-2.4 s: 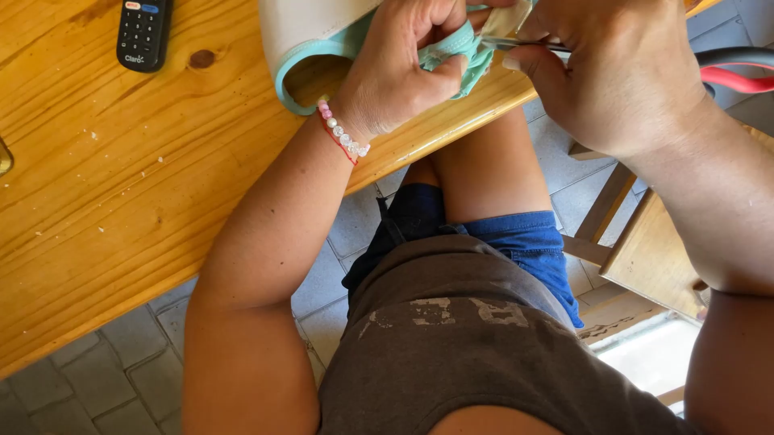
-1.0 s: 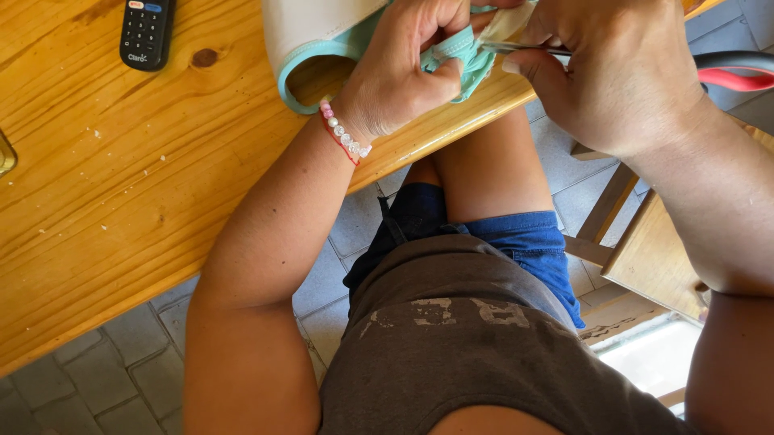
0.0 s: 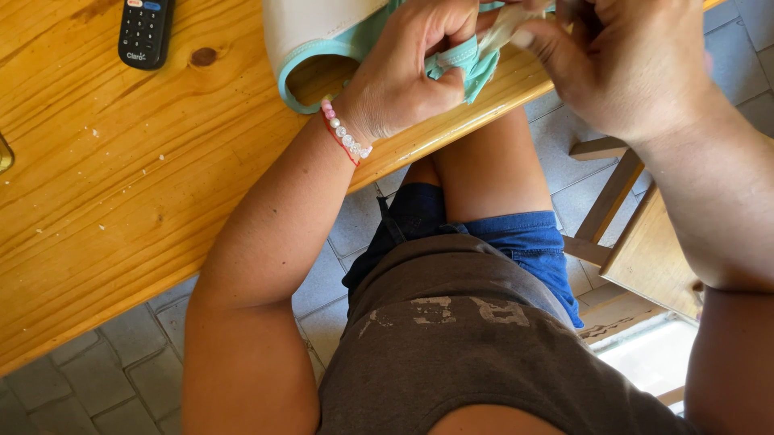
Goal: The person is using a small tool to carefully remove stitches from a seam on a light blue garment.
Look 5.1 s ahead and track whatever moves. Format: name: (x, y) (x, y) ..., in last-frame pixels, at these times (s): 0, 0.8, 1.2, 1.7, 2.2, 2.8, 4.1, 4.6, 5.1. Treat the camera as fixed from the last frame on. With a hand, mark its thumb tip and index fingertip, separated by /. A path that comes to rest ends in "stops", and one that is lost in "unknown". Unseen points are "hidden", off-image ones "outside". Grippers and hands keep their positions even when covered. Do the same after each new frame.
scissors with red and gray handles: (566, 10) (649, 20) (565, 15) (574, 3) (741, 70) (561, 58) (565, 57) (562, 57) (725, 79)
left hand: (452, 70)/(438, 59) (498, 45)/(434, 67) (481, 34)/(441, 51) (479, 41)/(439, 53) (481, 60)/(442, 59) (486, 64)/(443, 61) (477, 66)/(449, 65) (474, 76)/(447, 63) (476, 74)/(450, 69)
right hand: (514, 23)/(533, 10) (513, 42)/(507, 39) (515, 30)/(521, 31) (525, 25)/(540, 15) (592, 28)/(603, 44) (525, 50)/(530, 44) (530, 62)/(533, 53) (528, 59)/(538, 53) (522, 46)/(544, 44)

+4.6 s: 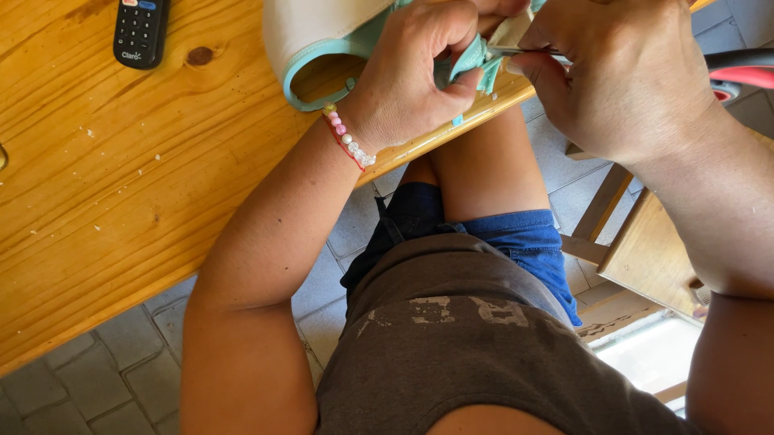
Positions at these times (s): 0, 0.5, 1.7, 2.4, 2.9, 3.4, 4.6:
light blue and cream garment: (353, 33) (354, 33) (350, 23) (347, 21) (351, 15) (346, 11) (352, 12)
scissors with red and gray handles: (559, 56) (721, 76) (555, 51) (565, 35) (573, 0) (702, 83) (521, 27)
left hand: (472, 74)/(445, 61) (473, 73)/(448, 68) (494, 45)/(441, 64) (488, 33)/(423, 54) (483, 26)/(493, 10) (479, 14)/(494, 2) (485, 22)/(446, 51)
right hand: (525, 58)/(535, 51) (519, 45)/(541, 42) (519, 41)/(509, 45) (523, 26)/(517, 40) (506, 20)/(531, 24) (578, 3)/(599, 44) (528, 28)/(533, 19)

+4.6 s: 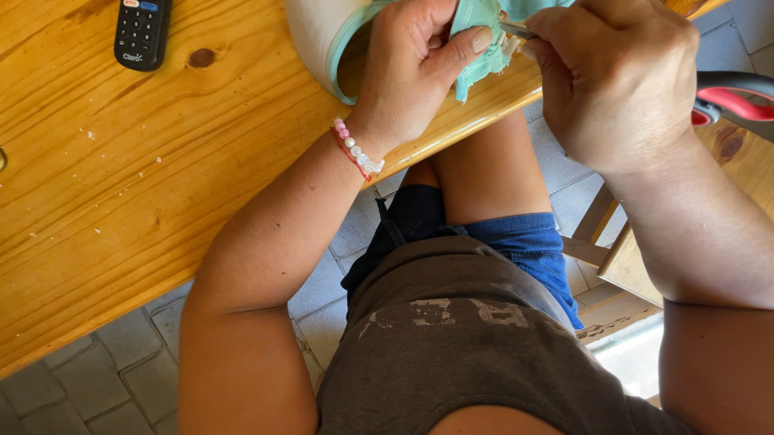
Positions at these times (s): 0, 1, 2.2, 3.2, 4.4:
scissors with red and gray handles: (527, 33) (537, 38) (586, 20) (541, 33) (562, 18)
left hand: (493, 28)/(452, 57) (494, 36)/(437, 56) (494, 24)/(486, 33) (492, 24)/(490, 34) (493, 30)/(461, 56)
right hand: (534, 33)/(540, 25) (542, 46)/(549, 42) (531, 28)/(542, 28) (543, 35)/(537, 29) (513, 35)/(520, 27)

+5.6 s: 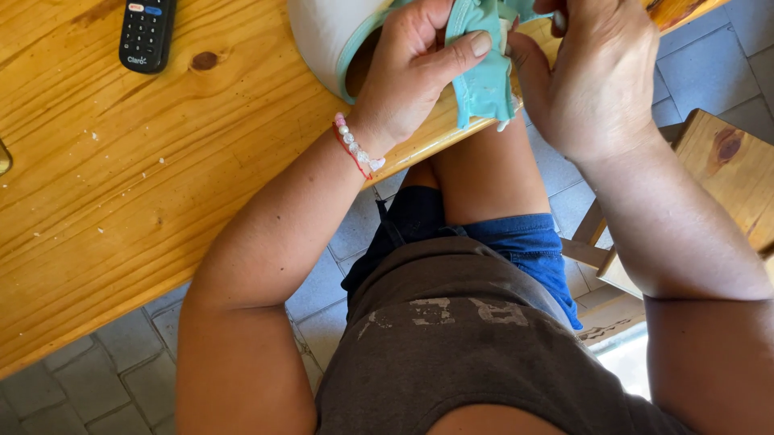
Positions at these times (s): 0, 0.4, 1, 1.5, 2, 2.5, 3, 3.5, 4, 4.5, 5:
scissors with red and gray handles: (559, 21) (545, 11) (530, 38) (529, 35) (532, 40) (533, 44) (578, 10) (554, 40) (590, 8) (590, 1) (687, 69)
left hand: (494, 38)/(505, 34) (490, 29)/(507, 13) (494, 35)/(510, 17) (494, 37)/(491, 47) (495, 42)/(502, 42) (495, 48)/(484, 54) (500, 43)/(472, 60) (505, 38)/(481, 53) (493, 35)/(503, 21) (486, 19)/(492, 8) (487, 24)/(498, 21)
right hand: (518, 36)/(549, 11) (563, 21)/(575, 48) (529, 41)/(531, 41) (530, 41)/(532, 40) (529, 45)/(540, 48) (525, 45)/(536, 46) (503, 41)/(535, 43) (513, 36)/(511, 41) (520, 28)/(533, 27) (560, 49)/outside (551, 29)/outside

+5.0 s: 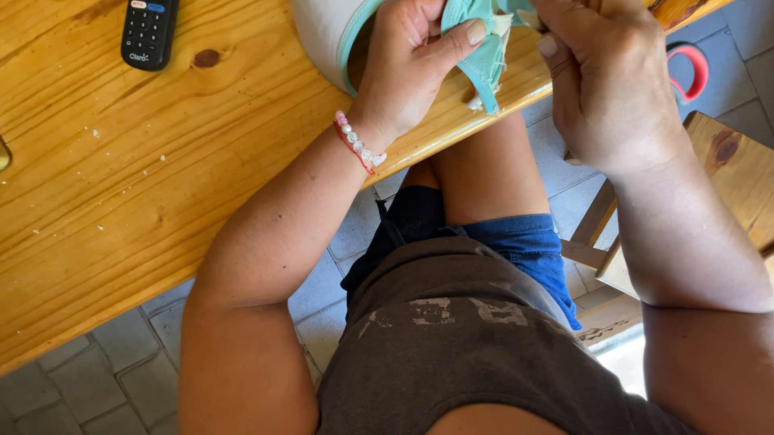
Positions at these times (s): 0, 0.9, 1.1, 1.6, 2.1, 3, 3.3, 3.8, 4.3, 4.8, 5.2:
scissors with red and gray handles: (685, 73) (531, 37) (528, 36) (523, 32) (521, 28) (541, 45) (578, 14) (559, 16) (540, 18) (532, 36) (533, 39)
left hand: (488, 27)/(499, 24) (491, 32)/(482, 47) (492, 34)/(483, 47) (493, 35)/(478, 52) (493, 35)/(480, 53) (496, 37)/(473, 58) (495, 37)/(502, 20) (494, 32)/(479, 53) (488, 28)/(473, 53) (491, 34)/(482, 52) (493, 36)/(491, 49)
right hand: (551, 32)/outside (532, 41)/(533, 39) (525, 37)/(530, 40) (528, 32)/(537, 41) (537, 34)/(533, 28) (515, 30)/(510, 38) (532, 15)/(528, 35) (532, 40)/outside (566, 25)/outside (535, 40)/(536, 46) (535, 42)/(533, 47)

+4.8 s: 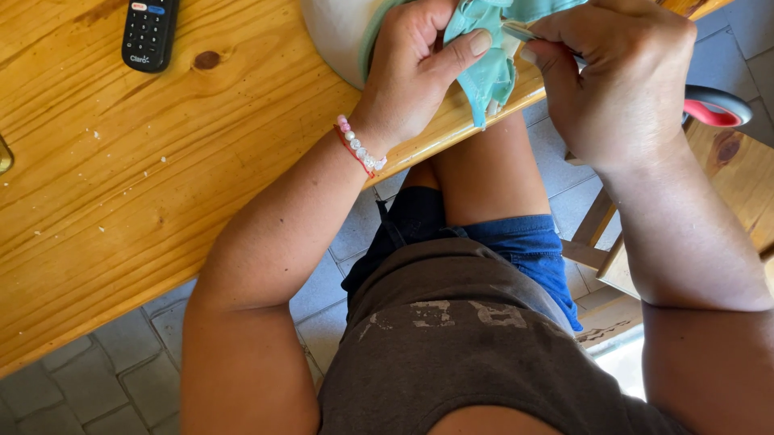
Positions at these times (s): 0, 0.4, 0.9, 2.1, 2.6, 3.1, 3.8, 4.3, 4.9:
scissors with red and gray handles: (532, 35) (533, 38) (516, 38) (563, 26) (567, 20) (572, 13) (533, 37) (526, 31) (536, 41)
left hand: (490, 33)/(482, 51) (492, 35)/(490, 48) (496, 41)/(481, 57) (492, 36)/(474, 55) (496, 42)/(504, 43) (482, 22)/(491, 27) (484, 28)/(476, 45) (488, 30)/(475, 54) (488, 32)/(471, 59)
right hand: (535, 39)/(536, 45) (535, 41)/(533, 46) (528, 40)/(538, 44) (523, 30)/(527, 40) (528, 28)/(565, 41) (608, 76)/(570, 6) (541, 43)/(539, 37) (537, 38)/(541, 43) (542, 46)/(547, 45)

